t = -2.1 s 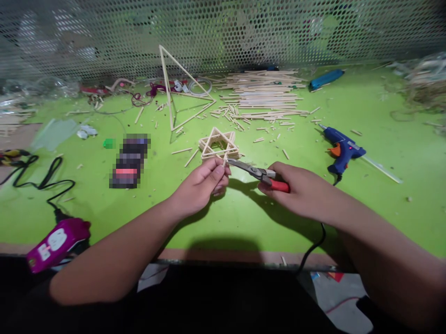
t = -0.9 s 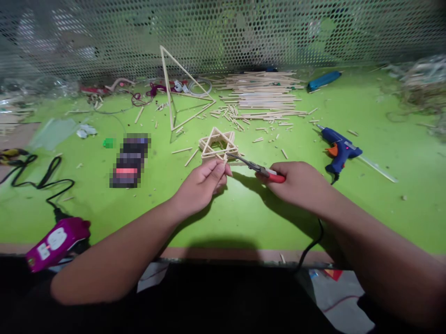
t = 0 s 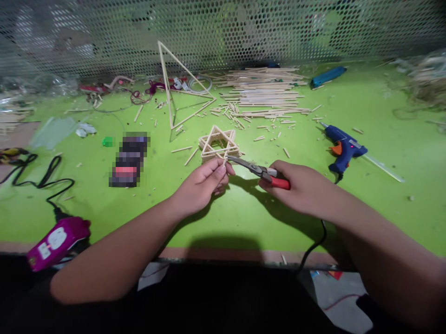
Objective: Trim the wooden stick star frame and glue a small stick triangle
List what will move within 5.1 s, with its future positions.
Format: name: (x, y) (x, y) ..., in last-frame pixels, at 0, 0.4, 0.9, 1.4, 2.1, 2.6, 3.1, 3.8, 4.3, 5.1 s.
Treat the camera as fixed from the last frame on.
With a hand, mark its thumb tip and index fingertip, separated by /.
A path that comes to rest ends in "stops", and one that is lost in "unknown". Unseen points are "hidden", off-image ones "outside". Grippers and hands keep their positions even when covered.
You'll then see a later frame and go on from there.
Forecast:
red-handled pruning shears: (265, 174) (265, 176) (264, 176) (267, 170) (280, 159) (278, 162) (280, 158) (279, 161) (288, 150) (289, 158)
short wooden stick: (225, 161) (225, 162) (225, 163) (225, 159) (211, 161) (184, 145) (180, 143) (175, 139) (169, 135) (245, 176)
short wooden stick: (182, 149) (182, 149) (182, 149) (182, 149) (182, 149) (182, 149) (182, 149) (177, 142) (173, 137) (246, 173)
left hand: (230, 167)/(231, 176) (231, 167)/(232, 177) (232, 168)/(233, 178) (230, 165)/(231, 174) (215, 155)/(215, 157) (191, 141)/(186, 144) (184, 150)/(184, 150) (175, 156)/(184, 152) (179, 138)/(174, 135) (250, 185)/(244, 179)
right hand: (264, 186)/(275, 185) (264, 187)/(275, 185) (259, 185)/(275, 188) (268, 180)/(279, 187) (267, 169)/(279, 175) (264, 171)/(276, 176) (267, 168)/(283, 173) (266, 169)/(284, 175) (282, 161)/(303, 163) (244, 183)/(245, 179)

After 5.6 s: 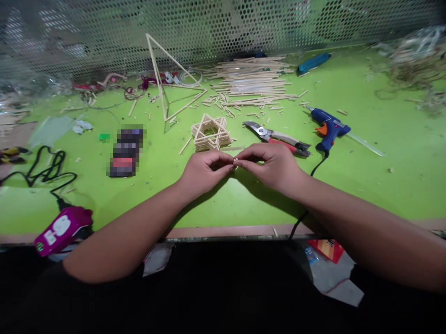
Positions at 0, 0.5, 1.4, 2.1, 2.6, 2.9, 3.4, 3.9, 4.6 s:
red-handled pruning shears: (275, 138) (275, 138) (270, 139) (281, 125) (273, 133) (271, 136) (269, 140) (269, 140) (255, 151)
short wooden stick: (235, 163) (234, 166) (224, 164) (209, 150) (211, 152) (210, 151) (210, 153) (209, 151) (212, 155)
short wooden stick: (237, 162) (236, 165) (224, 163) (207, 149) (209, 152) stops
left hand: (237, 167)/(237, 163) (235, 169)/(236, 172) (233, 165)/(226, 165) (216, 147)/(208, 149) (217, 149)/(208, 150) (216, 147)/(211, 149) (217, 148)/(210, 150) (215, 147)/(210, 148) (223, 155)/(213, 158)
right hand: (236, 162)/(234, 165) (236, 167)/(235, 169) (280, 151)/(280, 146) (280, 137)/(296, 135) (270, 145)/(288, 142) (271, 148)/(288, 146) (272, 151)/(287, 149) (271, 152)/(281, 152) (262, 165)/(260, 165)

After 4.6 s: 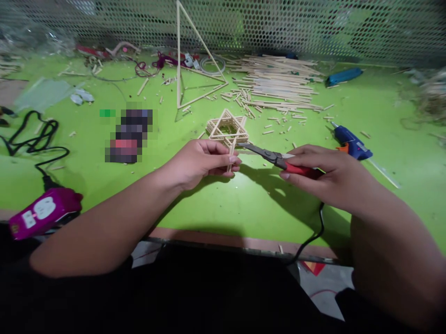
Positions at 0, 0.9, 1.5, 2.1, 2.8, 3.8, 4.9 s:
red-handled pruning shears: (282, 162) (279, 168) (280, 170) (279, 170) (273, 171) (276, 172) (279, 168)
right hand: (284, 177)/(281, 177) (281, 181)/(276, 182) (282, 184)/(277, 184) (280, 184)/(282, 184) (276, 183)/(283, 184) (279, 186)/(280, 182) (280, 179)/(280, 178)

